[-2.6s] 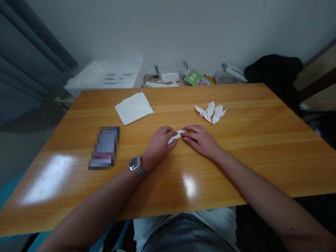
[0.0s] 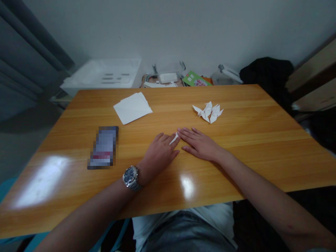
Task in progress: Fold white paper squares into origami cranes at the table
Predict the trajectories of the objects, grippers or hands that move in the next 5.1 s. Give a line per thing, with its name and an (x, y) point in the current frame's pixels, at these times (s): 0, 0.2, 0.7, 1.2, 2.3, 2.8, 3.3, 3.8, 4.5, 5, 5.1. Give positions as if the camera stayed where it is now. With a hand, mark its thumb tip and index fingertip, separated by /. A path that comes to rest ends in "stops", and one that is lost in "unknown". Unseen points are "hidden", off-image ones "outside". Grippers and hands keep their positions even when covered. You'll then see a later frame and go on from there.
left hand: (178, 151)/(180, 139) (178, 151)/(180, 139) (178, 151)/(180, 140) (178, 151)/(179, 140) (179, 151)/(180, 140) (180, 145)/(179, 141) (176, 143)/(176, 140) stops
right hand: (183, 148)/(176, 133) (183, 148)/(177, 133) (181, 147)/(175, 133) (182, 143)/(178, 129) (182, 141)/(180, 127) (184, 138)/(181, 126) (184, 141)/(180, 139) (184, 140)/(181, 139) (187, 136)/(183, 136) (186, 137)/(181, 134) (185, 139)/(180, 136)

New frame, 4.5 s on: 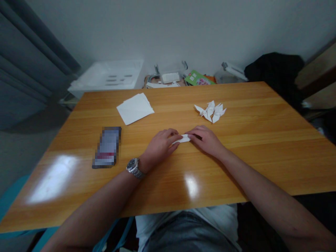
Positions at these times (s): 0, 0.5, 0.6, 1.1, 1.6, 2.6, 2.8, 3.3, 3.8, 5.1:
right hand: (189, 136)/(185, 136) (188, 137)/(183, 134) (187, 139)/(182, 135) (186, 142)/(181, 139) (185, 143)/(182, 143) (185, 142)/(182, 142) (183, 142)/(182, 142) (183, 139)/(184, 141) (183, 138)/(183, 134) (186, 138)/(182, 136)

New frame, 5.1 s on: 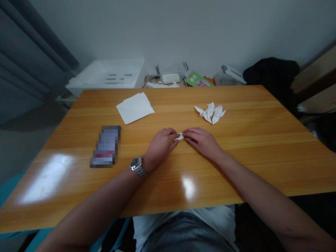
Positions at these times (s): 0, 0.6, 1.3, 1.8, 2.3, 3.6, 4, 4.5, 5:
left hand: (179, 141)/(180, 137) (180, 142)/(179, 140) (178, 149)/(182, 140) (178, 150)/(184, 140) (180, 145)/(182, 140) (180, 152)/(183, 142) stops
right hand: (186, 139)/(182, 136) (186, 139)/(184, 140) (188, 137)/(186, 137) (185, 142)/(181, 132) (185, 142)/(179, 136) (191, 147)/(186, 132) (186, 147)/(182, 130) (182, 151)/(179, 135) (189, 148)/(184, 132)

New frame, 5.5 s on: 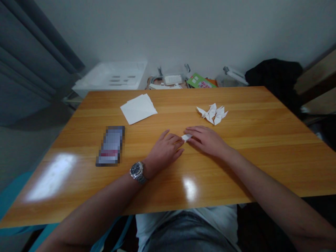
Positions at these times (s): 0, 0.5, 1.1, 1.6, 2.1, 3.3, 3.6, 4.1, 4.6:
partly folded white origami paper: (186, 137) (182, 140) (182, 140) (182, 141) stops
left hand: (183, 150)/(185, 143) (179, 144)/(180, 139) (179, 143)/(179, 140) (179, 142)/(179, 140) (179, 141)/(179, 142) (183, 143)/(181, 144) stops
right hand: (189, 139)/(184, 133) (187, 143)/(184, 143) (186, 143)/(184, 143) (186, 143)/(184, 141) (186, 141)/(184, 141) (185, 143)/(185, 143) (187, 142)/(187, 143) stops

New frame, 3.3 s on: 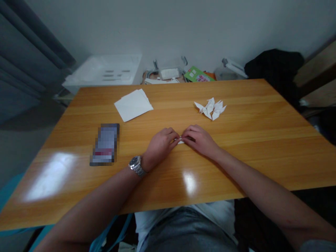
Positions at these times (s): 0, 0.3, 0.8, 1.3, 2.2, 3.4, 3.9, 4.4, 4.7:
partly folded white origami paper: (181, 141) (181, 139) (181, 139) (181, 139) (180, 136) (180, 139) (183, 137) stops
left hand: (180, 140)/(179, 140) (179, 139)/(177, 140) (178, 139)/(177, 140) (178, 140)/(178, 140) (174, 136)/(176, 134) (177, 138)/(177, 139) (181, 147)/(183, 140) (183, 150)/(185, 141) (183, 150)/(188, 141)
right hand: (182, 139)/(183, 140) (184, 138)/(185, 139) (186, 138)/(186, 139) (186, 137)/(186, 139) (184, 143)/(181, 138) (184, 137)/(184, 138) (186, 135)/(185, 136) (190, 138)/(184, 135) (191, 136)/(184, 134)

